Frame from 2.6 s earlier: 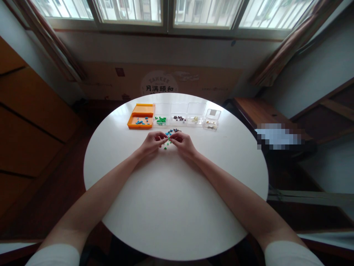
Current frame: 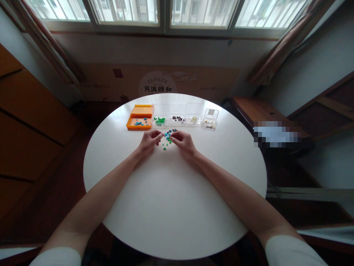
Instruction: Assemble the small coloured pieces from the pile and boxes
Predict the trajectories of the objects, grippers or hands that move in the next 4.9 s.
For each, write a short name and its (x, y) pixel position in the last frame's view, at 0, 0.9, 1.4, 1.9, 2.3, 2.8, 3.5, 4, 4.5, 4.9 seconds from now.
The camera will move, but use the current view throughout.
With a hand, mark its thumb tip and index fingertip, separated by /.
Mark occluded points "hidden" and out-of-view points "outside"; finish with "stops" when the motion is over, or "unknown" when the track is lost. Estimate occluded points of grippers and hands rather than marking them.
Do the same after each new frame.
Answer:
small dark brown piece: hidden hidden hidden hidden hidden hidden hidden (177, 136) (177, 135) (169, 140)
left hand: (165, 135)/(163, 137) (167, 138)/(165, 140) (168, 140)/(166, 142) stops
right hand: (169, 138)/(170, 137) (183, 129)/(182, 128) (182, 137)/(179, 136) (181, 138)/(176, 136) (180, 138)/(178, 138) (179, 135)/(175, 131) (179, 134)/(178, 133) (179, 136)/(177, 135) (178, 135)/(177, 134) (170, 141)/(170, 140)

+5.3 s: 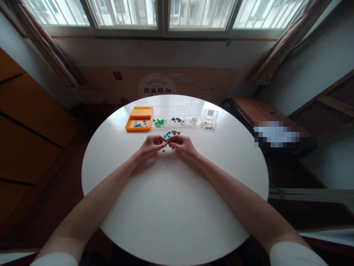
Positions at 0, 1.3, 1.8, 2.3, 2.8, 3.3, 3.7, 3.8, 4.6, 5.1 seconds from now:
small dark brown piece: (168, 143) (167, 143) (167, 143) (167, 143) (167, 142) (179, 124) hidden hidden hidden hidden
right hand: (168, 145)/(168, 141) (168, 144)/(168, 142) (167, 144)/(168, 142) (168, 144)/(167, 142) (167, 144)/(167, 142) (180, 125)/(179, 125) (179, 130)/(176, 127) (179, 133)/(176, 131) (180, 137)/(174, 137) (177, 137)/(175, 136)

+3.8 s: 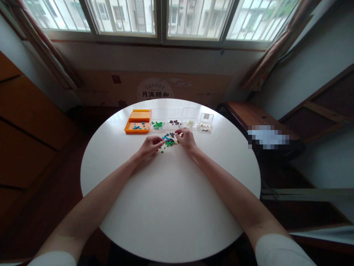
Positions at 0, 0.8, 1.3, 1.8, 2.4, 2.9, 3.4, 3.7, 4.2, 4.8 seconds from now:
small dark brown piece: hidden hidden (173, 138) (174, 137) (166, 141) stops
right hand: (177, 135)/(174, 133) (177, 139)/(172, 139) (175, 139)/(173, 138) (175, 137)/(174, 137) (166, 143)/(167, 141) stops

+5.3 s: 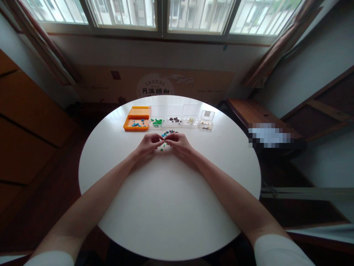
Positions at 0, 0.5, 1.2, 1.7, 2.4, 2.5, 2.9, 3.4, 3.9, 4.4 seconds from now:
small dark brown piece: (165, 140) (165, 140) (164, 140) (164, 140) (164, 141) (164, 140) (177, 128) (179, 117) hidden hidden
right hand: (164, 142)/(165, 140) (164, 142)/(165, 140) (164, 142)/(165, 141) (164, 142)/(165, 141) (164, 142)/(165, 140) (164, 142)/(165, 141) (176, 130)/(177, 130) (179, 117)/(179, 114) (182, 137)/(179, 136) (180, 140)/(176, 138)

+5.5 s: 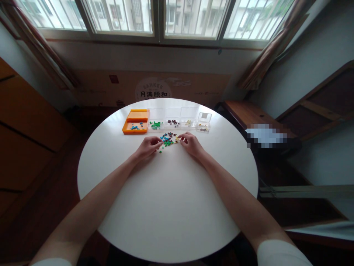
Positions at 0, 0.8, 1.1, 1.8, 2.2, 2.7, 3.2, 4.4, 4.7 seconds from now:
small yellow piece: hidden hidden hidden (174, 140) (174, 140) (173, 140) (170, 141) (167, 146) (167, 145)
right hand: (181, 141)/(177, 139) (183, 139)/(181, 139) (178, 137)/(179, 137) (173, 141)/(174, 139) (174, 140)/(173, 138) (173, 141)/(174, 139) (171, 143)/(171, 140) (168, 147)/(167, 145) (168, 147)/(167, 145)

